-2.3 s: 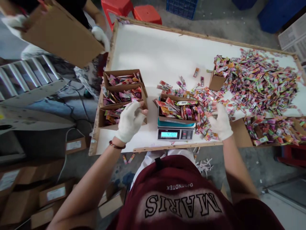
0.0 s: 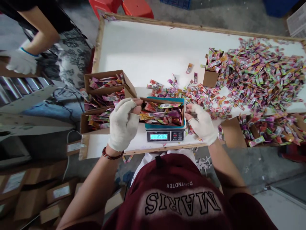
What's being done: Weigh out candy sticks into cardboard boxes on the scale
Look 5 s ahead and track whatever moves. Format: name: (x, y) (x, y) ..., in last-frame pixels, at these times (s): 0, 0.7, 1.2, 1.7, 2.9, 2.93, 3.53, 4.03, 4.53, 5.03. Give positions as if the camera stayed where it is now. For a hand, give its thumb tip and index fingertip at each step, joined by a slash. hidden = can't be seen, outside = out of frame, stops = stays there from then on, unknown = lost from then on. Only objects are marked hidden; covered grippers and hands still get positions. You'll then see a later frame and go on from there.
cardboard box of candy sticks: (162, 112) (143, 124) (95, 147) (101, 113) (99, 114) stops
cardboard box of candy sticks: (237, 132) (191, 122) (152, 113) (149, 124) (149, 124) (149, 124) (149, 124) (158, 110) (134, 124) (99, 128)
cardboard box of candy sticks: (212, 71) (212, 71) (212, 71) (212, 71) (212, 71) (212, 71) (212, 71) (211, 64) (202, 74) (166, 109)
handful of candy sticks: hidden hidden hidden hidden (146, 114) (160, 110) hidden hidden hidden hidden
left hand: (138, 109)/(142, 105) (141, 138)/(152, 138) (100, 156)/(112, 150) (110, 125)/(112, 122) (127, 123)/(131, 118) (125, 123)/(129, 117) (142, 119)/(136, 103) (158, 122)/(162, 123) (129, 142)/(143, 139) (110, 139)/(112, 139)

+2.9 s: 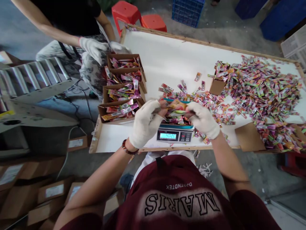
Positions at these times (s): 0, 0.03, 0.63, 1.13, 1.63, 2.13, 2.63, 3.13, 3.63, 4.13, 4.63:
cardboard box of candy sticks: (176, 118) (176, 118) (176, 118) (177, 110) (157, 122) (123, 122) (120, 115) stops
cardboard box of candy sticks: (219, 80) (219, 80) (219, 80) (220, 74) (212, 82) (181, 109) (181, 110) (182, 107) (177, 106) stops
handful of candy sticks: (175, 107) (184, 105) hidden hidden hidden hidden hidden hidden hidden hidden hidden
left hand: (161, 111)/(163, 109) (160, 111)/(161, 108) (165, 113)/(160, 99) (174, 119)/(176, 121) (150, 134)/(160, 133) (128, 132)/(129, 133) (144, 115)/(140, 103) (177, 109)/(178, 95) (157, 107)/(160, 93) (146, 123)/(148, 115) (148, 121)/(150, 116)
right hand: (190, 115)/(188, 115) (194, 114)/(192, 112) (176, 101)/(172, 96) (209, 79)/(210, 77) (219, 87)/(221, 86) (193, 121)/(190, 122) (190, 129)/(193, 105) (184, 111)/(180, 112) (234, 102)/(242, 94) (182, 101)/(181, 102) (228, 104)/(239, 92)

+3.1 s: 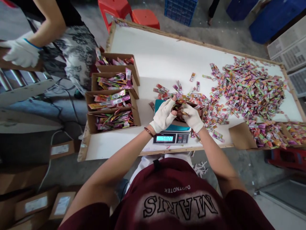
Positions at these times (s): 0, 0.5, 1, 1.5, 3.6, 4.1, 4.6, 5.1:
cardboard box of candy sticks: (182, 111) (179, 114) (179, 114) (179, 114) (185, 114) (150, 127) (119, 139) (116, 113)
cardboard box of candy sticks: (245, 135) (245, 135) (245, 135) (245, 135) (247, 133) (253, 132) (184, 112) (183, 120)
left hand: (176, 114)/(176, 98) (155, 112)/(157, 97) (144, 129)/(145, 119) (146, 126)/(147, 120) (183, 129)/(184, 123) unknown
right hand: (182, 114)/(177, 115) (231, 106)/(239, 97) (180, 104)/(179, 105) (225, 108)/(236, 96) (245, 115)/(244, 111) (248, 130)/(251, 125) (196, 126)/(193, 126) (206, 125)/(204, 118)

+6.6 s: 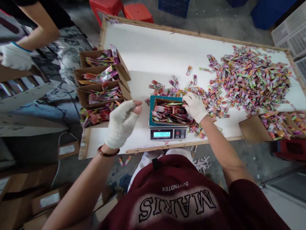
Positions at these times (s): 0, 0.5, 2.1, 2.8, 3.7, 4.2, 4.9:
cardboard box of candy sticks: (172, 112) (172, 112) hidden (104, 119) (102, 122) stops
cardboard box of candy sticks: (257, 127) (257, 127) hidden (175, 112) (173, 117) (186, 110) (176, 114)
right hand: (185, 104)/(183, 102) (222, 98)/(222, 92) unknown

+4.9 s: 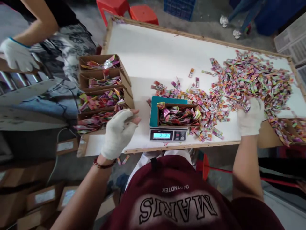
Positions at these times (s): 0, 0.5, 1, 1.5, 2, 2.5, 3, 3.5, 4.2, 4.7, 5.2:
cardboard box of candy sticks: (178, 116) (173, 115) (174, 114) (178, 113) (178, 113) (178, 113) (174, 115) (178, 112) (178, 112) (179, 111) (117, 151)
cardboard box of candy sticks: (273, 133) (273, 133) (273, 133) (273, 133) (273, 133) (273, 133) (273, 133) (273, 133) (206, 137) (208, 137) (195, 118)
small bunch of candy sticks: hidden hidden hidden hidden hidden hidden (163, 95) (155, 93) (178, 87) hidden hidden
left hand: (138, 118)/(139, 113) (162, 107)/(162, 100) (163, 95)/(164, 97) (217, 72)/(219, 54) (128, 124)/(127, 122) (143, 114)/(145, 113) (160, 95)/(159, 91) (155, 94)/(155, 92) (175, 83)/(175, 83) (181, 123)/(180, 118) (114, 169)/(123, 166)
right hand: (236, 105)/(239, 98) (179, 114)/(169, 109) (176, 108)/(170, 108) (188, 102)/(183, 102) (213, 113)/(211, 110) (228, 106)/(227, 103) (169, 103)/(166, 103) (222, 107)/(226, 98) (205, 137)/(205, 135) (207, 137)/(206, 135) (194, 130)/(195, 128)

